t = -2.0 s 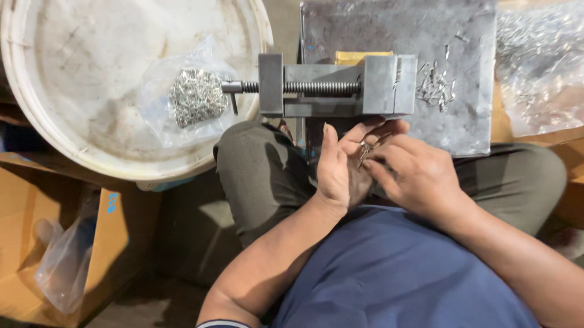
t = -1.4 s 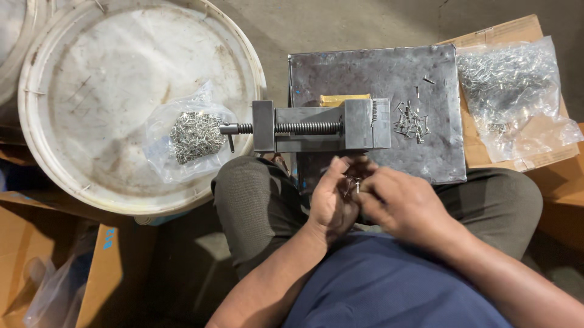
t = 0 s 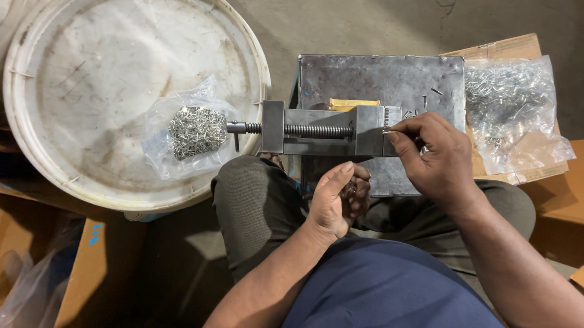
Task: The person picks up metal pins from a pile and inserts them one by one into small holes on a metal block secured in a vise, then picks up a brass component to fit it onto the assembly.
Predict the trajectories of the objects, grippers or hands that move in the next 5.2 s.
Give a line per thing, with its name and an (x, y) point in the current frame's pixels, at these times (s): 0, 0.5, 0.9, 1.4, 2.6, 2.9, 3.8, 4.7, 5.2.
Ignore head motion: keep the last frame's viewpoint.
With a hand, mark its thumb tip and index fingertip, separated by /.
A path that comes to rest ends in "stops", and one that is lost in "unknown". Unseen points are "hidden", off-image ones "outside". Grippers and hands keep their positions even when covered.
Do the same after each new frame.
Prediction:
handful of small metal pins: (351, 191) (355, 190) (357, 190) (355, 186) (353, 189) (355, 189) (353, 186) (377, 198) (438, 185)
left hand: (348, 165)/(362, 178) (352, 166)/(365, 179) (354, 166)/(368, 179) (355, 163)/(365, 174) (355, 163)/(367, 175) (354, 165)/(367, 176) (331, 157)/(362, 172) (336, 164)/(393, 174) (428, 155)/(452, 161)
right hand: (393, 134)/(398, 132) (397, 132)/(402, 130) (396, 134)/(400, 131) (397, 129)/(401, 126) (397, 128)/(403, 125) (399, 129)/(403, 127) (393, 145)/(396, 140) (393, 212)/(393, 202) (487, 182)/(484, 178)

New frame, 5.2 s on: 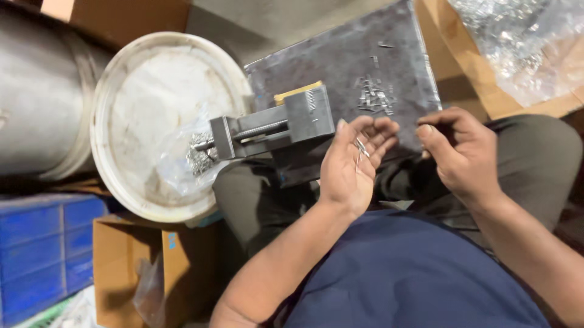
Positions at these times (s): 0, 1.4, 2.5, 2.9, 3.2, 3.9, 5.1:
small bent metal pin: hidden (434, 129) (384, 163) (345, 166) (319, 147) (305, 125) hidden
left hand: (339, 124)/(370, 121) (364, 146)/(369, 129) (374, 170)/(375, 156) (337, 169)/(341, 181) (313, 153)/(321, 160) (284, 152)/(272, 136) (310, 159)/(296, 138)
right hand: (422, 130)/(422, 126) (436, 143)/(438, 136) (396, 168)/(398, 161) (357, 167)/(357, 161) (326, 147)/(326, 141) (315, 133)/(312, 125) (313, 136)/(314, 137)

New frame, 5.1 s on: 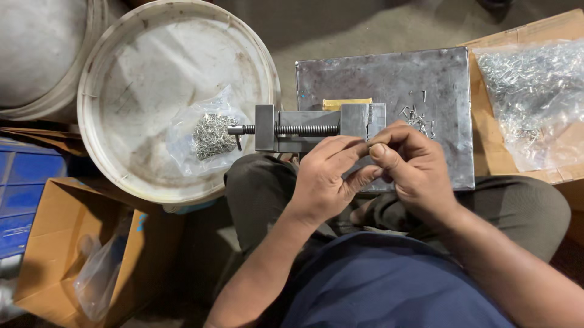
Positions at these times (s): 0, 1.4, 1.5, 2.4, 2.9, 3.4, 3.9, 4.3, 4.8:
small bent metal pin: hidden hidden hidden (417, 100) (375, 152) (376, 153) (372, 128) (370, 128) hidden
left hand: (383, 172)/(370, 147) (346, 158)/(343, 156) (346, 155)/(345, 154) (356, 155)/(356, 156) (375, 161)/(362, 162) (368, 162)/(361, 155) (354, 157)/(349, 143) stops
right hand: (381, 150)/(379, 150) (400, 112)/(400, 105) (428, 86)/(430, 78) (427, 99)/(430, 89) (381, 157)/(392, 152) (385, 156)/(386, 149) (377, 137)/(376, 128) (373, 136)/(372, 127) (459, 102)/(458, 92)

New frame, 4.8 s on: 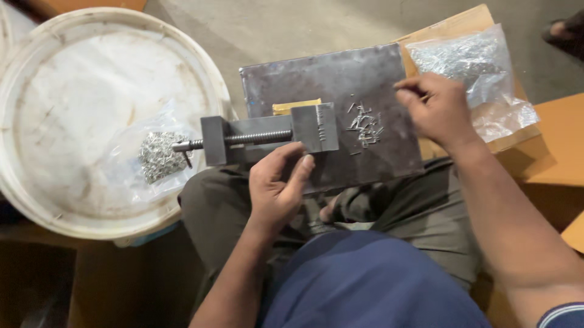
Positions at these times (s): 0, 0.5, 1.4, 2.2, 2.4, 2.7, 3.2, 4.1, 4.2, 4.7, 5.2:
small bent metal pin: hidden (380, 115) (332, 153) (317, 125) hidden hidden hidden hidden hidden hidden hidden
small bent metal pin: hidden hidden hidden hidden hidden (361, 152) (372, 153) (320, 158) (318, 158) (333, 141) (310, 139)
left hand: (309, 159)/(304, 147) (315, 159)/(311, 148) (328, 166)/(323, 159) (312, 160)/(308, 153) (313, 162)/(307, 156) (312, 162)/(309, 157) (315, 163)/(312, 159) (321, 163)/(320, 162) (320, 158)/(308, 169) (316, 165)/(315, 163) (316, 166)/(314, 164)
right hand: (400, 94)/(399, 85) (386, 116)/(387, 111) (343, 151)/(342, 144) (328, 138)/(323, 127) (362, 116)/(362, 108) (395, 130)/(396, 121) (370, 160)/(372, 153) (329, 166)/(326, 155) (328, 162)/(326, 149) (348, 140)/(349, 138) (329, 142)/(330, 135)

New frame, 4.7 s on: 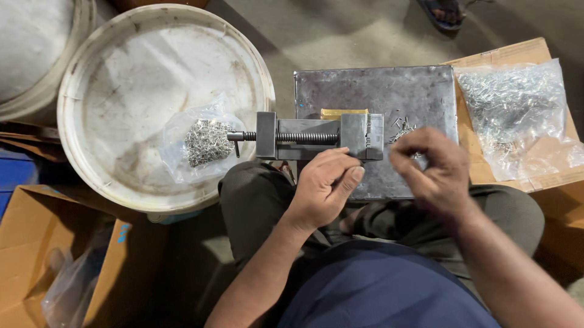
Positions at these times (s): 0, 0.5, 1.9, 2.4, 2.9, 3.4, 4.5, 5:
small bent metal pin: (390, 149) (366, 144) hidden hidden hidden hidden hidden hidden
small bent metal pin: hidden hidden hidden (422, 149) (386, 165) (377, 166) hidden hidden
left hand: (364, 172)/(361, 170) (362, 173)/(359, 171) (364, 171)/(358, 172) (364, 172)/(360, 171) (385, 186)/(371, 172) (372, 180)/(365, 176) (363, 174)/(358, 175) (369, 172)/(360, 174)
right hand: (396, 153)/(397, 151) (376, 152)/(378, 145) (433, 149)/(435, 139) (426, 150)/(431, 150) (393, 165)/(401, 162) (389, 168)/(391, 162) (432, 132)/(434, 128) (431, 151)/(434, 143)

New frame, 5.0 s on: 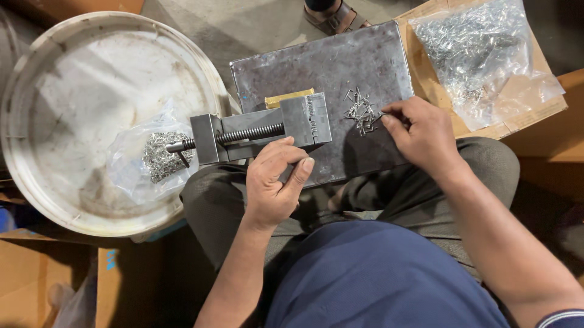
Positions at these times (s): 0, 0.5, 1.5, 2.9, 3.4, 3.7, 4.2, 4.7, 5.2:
small bent metal pin: hidden (369, 121) (321, 161) hidden hidden hidden hidden hidden hidden
small bent metal pin: hidden hidden hidden hidden hidden (375, 114) (333, 149) (324, 158) (314, 131)
left hand: (312, 158)/(306, 161) (313, 158)/(308, 161) (316, 168)/(313, 165) (311, 163)/(304, 157) (315, 160)/(308, 157) (314, 160)/(309, 158) (326, 170)/(313, 157) (317, 171)/(310, 165) (316, 170)/(311, 166)
right hand: (385, 119)/(387, 110) (375, 124)/(377, 119) (332, 163)/(334, 155) (371, 101)/(373, 94) (384, 109)/(387, 101) (380, 117)/(382, 110) (337, 148)/(344, 143) (334, 156)/(334, 150) (324, 137)/(323, 129)

